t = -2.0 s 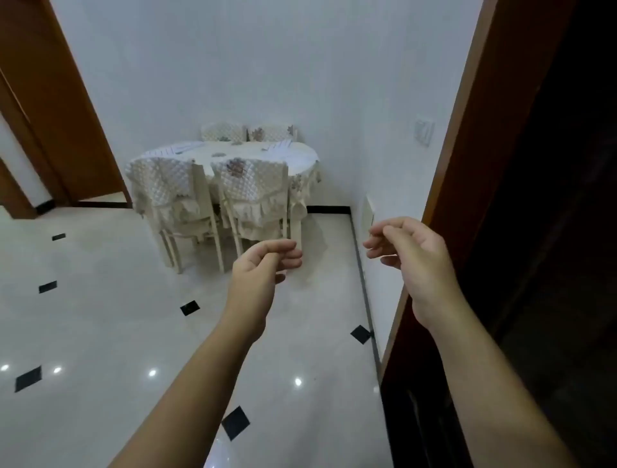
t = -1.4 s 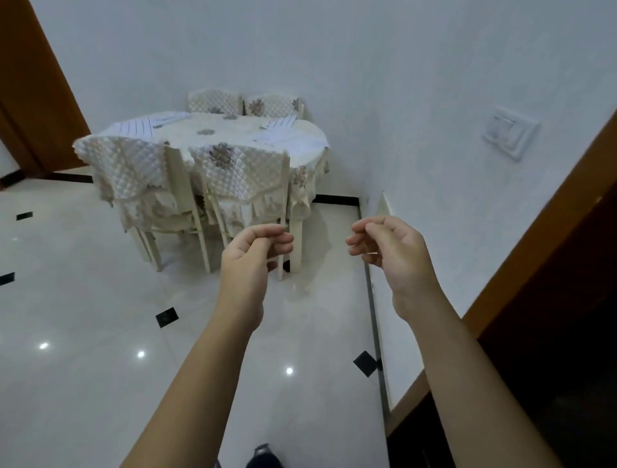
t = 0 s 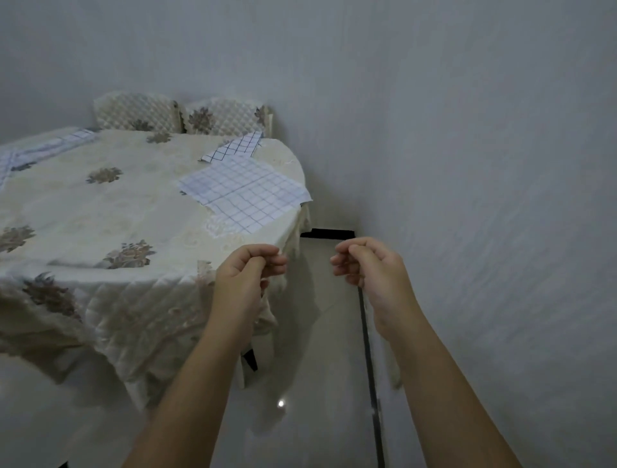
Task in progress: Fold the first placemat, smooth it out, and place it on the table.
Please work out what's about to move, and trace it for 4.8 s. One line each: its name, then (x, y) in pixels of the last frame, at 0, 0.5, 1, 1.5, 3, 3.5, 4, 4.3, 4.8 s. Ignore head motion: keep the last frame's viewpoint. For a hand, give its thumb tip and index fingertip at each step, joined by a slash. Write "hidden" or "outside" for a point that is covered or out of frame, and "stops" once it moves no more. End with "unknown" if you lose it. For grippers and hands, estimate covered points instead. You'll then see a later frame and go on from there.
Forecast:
white grid-patterned placemat: (245, 191) (245, 191) (245, 191) (245, 191) (246, 194) (251, 185) (258, 203) (261, 212) (254, 221)
left hand: (261, 261)/(280, 251) (252, 179)/(260, 170) (245, 186)/(250, 178) (260, 196)/(255, 196) (294, 211)/(279, 213) (277, 204)/(278, 210) (282, 203)/(286, 203) (273, 204)/(274, 209) (223, 197)/(222, 204)
right hand: (349, 247)/(335, 248) (301, 163)/(294, 162) (281, 163)/(276, 162) (270, 173)/(269, 174) (304, 211)/(300, 207) (301, 187)/(299, 186) (300, 185)/(298, 188) (294, 181)/(295, 179) (258, 173)/(258, 174)

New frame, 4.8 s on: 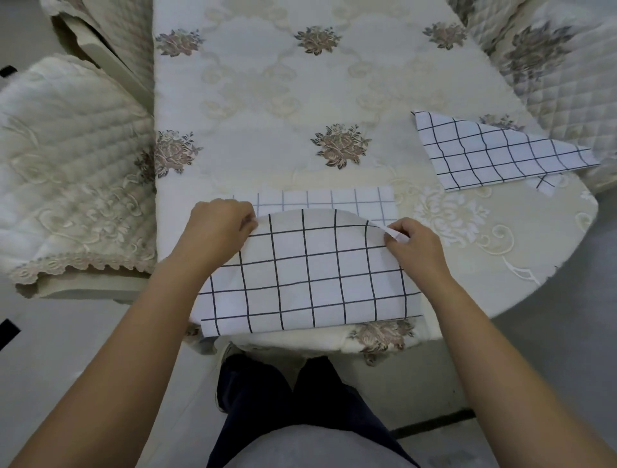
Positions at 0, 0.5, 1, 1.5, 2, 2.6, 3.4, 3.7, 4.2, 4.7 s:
white grid-patterned placemat: (308, 267) (314, 255) (313, 261) (311, 258) (311, 259) (311, 255) (310, 250) stops
left hand: (253, 211)/(249, 216) (256, 190)/(254, 184) (306, 257)/(297, 243) (305, 281)/(295, 255) (306, 287)/(296, 257) (304, 280)/(297, 256) (269, 279)/(262, 254) (309, 279)/(308, 253) (261, 277)/(248, 247) (301, 292)/(303, 265)
right hand: (388, 233)/(384, 234) (379, 201)/(377, 202) (386, 197)/(388, 197) (387, 194)/(389, 195) (387, 195)/(388, 195) (323, 258)/(322, 235) (368, 273)/(378, 246) (336, 276)/(338, 255) (365, 275)/(372, 244) (322, 318)/(312, 286)

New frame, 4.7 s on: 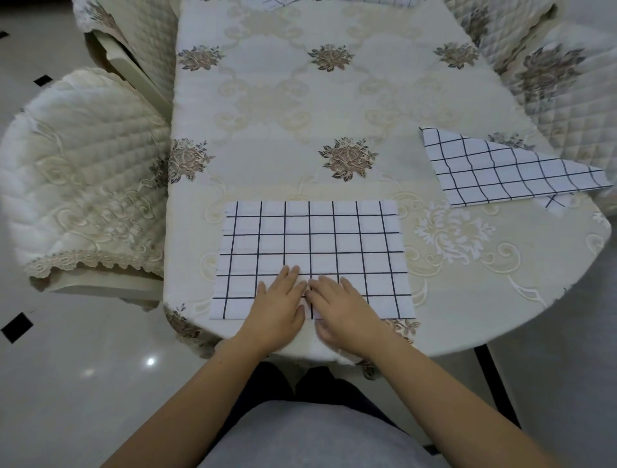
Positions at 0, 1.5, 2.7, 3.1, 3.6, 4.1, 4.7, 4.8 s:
white grid-patterned placemat: (311, 258) (246, 200) (267, 216) (260, 213) (264, 215) (272, 205) stops
left hand: (300, 300)/(305, 274) (209, 196)/(210, 207) (223, 241)/(223, 222) (215, 223)/(212, 204) (219, 245)/(215, 225) (229, 232)/(226, 213) stops
right hand: (320, 327)/(312, 295) (247, 206)/(257, 215) (311, 195)/(319, 203) (313, 201)/(316, 203) (316, 207)/(316, 210) (325, 195)/(327, 197) (326, 189)/(328, 193) (326, 189)/(329, 193)

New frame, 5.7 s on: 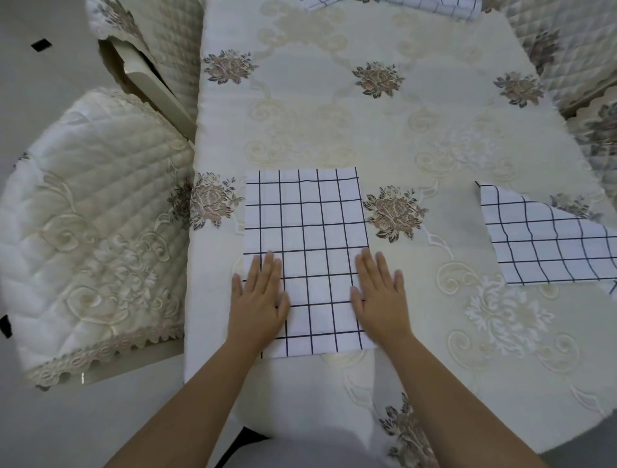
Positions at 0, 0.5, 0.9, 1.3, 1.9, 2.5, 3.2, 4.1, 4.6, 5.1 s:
left hand: (283, 294)/(278, 265) (305, 297)/(302, 272) (272, 294)/(267, 267) (296, 279)/(291, 259) (270, 237)/(265, 219) (263, 201)/(254, 180) (264, 192)/(257, 172) (255, 271)/(251, 251) (281, 323)/(283, 292) (267, 324)/(270, 299)
right hand: (353, 287)/(358, 259) (307, 310)/(310, 277) (359, 293)/(365, 263) (307, 272)/(307, 245) (343, 231)/(349, 211) (341, 199)/(343, 178) (335, 192)/(336, 169) (348, 258)/(355, 230) (325, 312)/(329, 283) (354, 309)/(361, 279)

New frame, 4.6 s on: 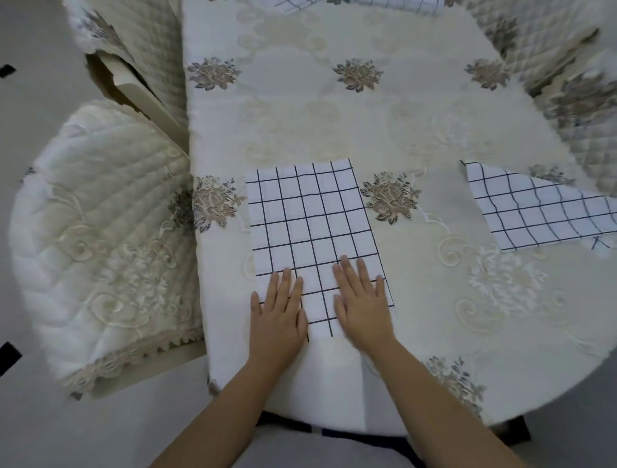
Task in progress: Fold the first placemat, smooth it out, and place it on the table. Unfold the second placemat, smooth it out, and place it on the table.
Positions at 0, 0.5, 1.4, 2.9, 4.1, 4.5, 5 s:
white grid-patterned placemat: (535, 209) (535, 209) (535, 209) (524, 264) (426, 262) (441, 255) (458, 230)
left hand: (298, 312)/(295, 283) (284, 314)/(283, 291) (482, 311)/(473, 295) (492, 286)/(468, 251) (411, 307)/(385, 316) (454, 307)/(459, 312) (487, 283)/(481, 285)
right hand: (338, 296)/(338, 269) (366, 290)/(368, 262) (505, 284)/(486, 278) (510, 275)/(504, 278) (486, 272)/(467, 266) (523, 275)/(521, 277) (555, 271)/(558, 288)

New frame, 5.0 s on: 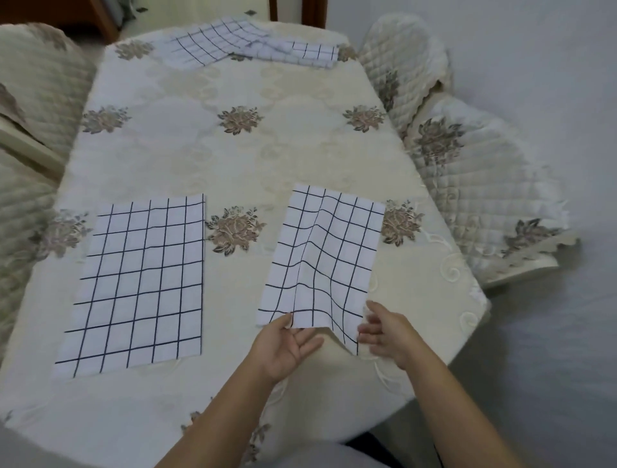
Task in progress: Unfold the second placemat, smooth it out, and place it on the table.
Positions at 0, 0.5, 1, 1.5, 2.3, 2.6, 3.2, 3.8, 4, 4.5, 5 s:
white grid-patterned placemat: (323, 262) (331, 252) (349, 249) (349, 249) (347, 247) (344, 247) (343, 248) (341, 252) stops
left hand: (294, 316)/(304, 318) (305, 298)/(327, 299) (294, 305)/(290, 306) (305, 321)/(303, 319) (334, 299)/(327, 284) (322, 294)/(309, 273) (325, 258)/(315, 243) (314, 213)/(309, 203) (309, 206)/(301, 192) (312, 202)/(304, 187) (286, 224)/(273, 208)
right hand: (364, 305)/(365, 321) (360, 303)/(360, 306) (396, 296)/(390, 291) (398, 289)/(394, 291) (344, 292)/(338, 280) (359, 285)/(356, 263) (329, 246)/(326, 234) (324, 208)/(323, 199) (323, 207)/(322, 196) (338, 190)/(343, 177) (380, 211)/(384, 200)

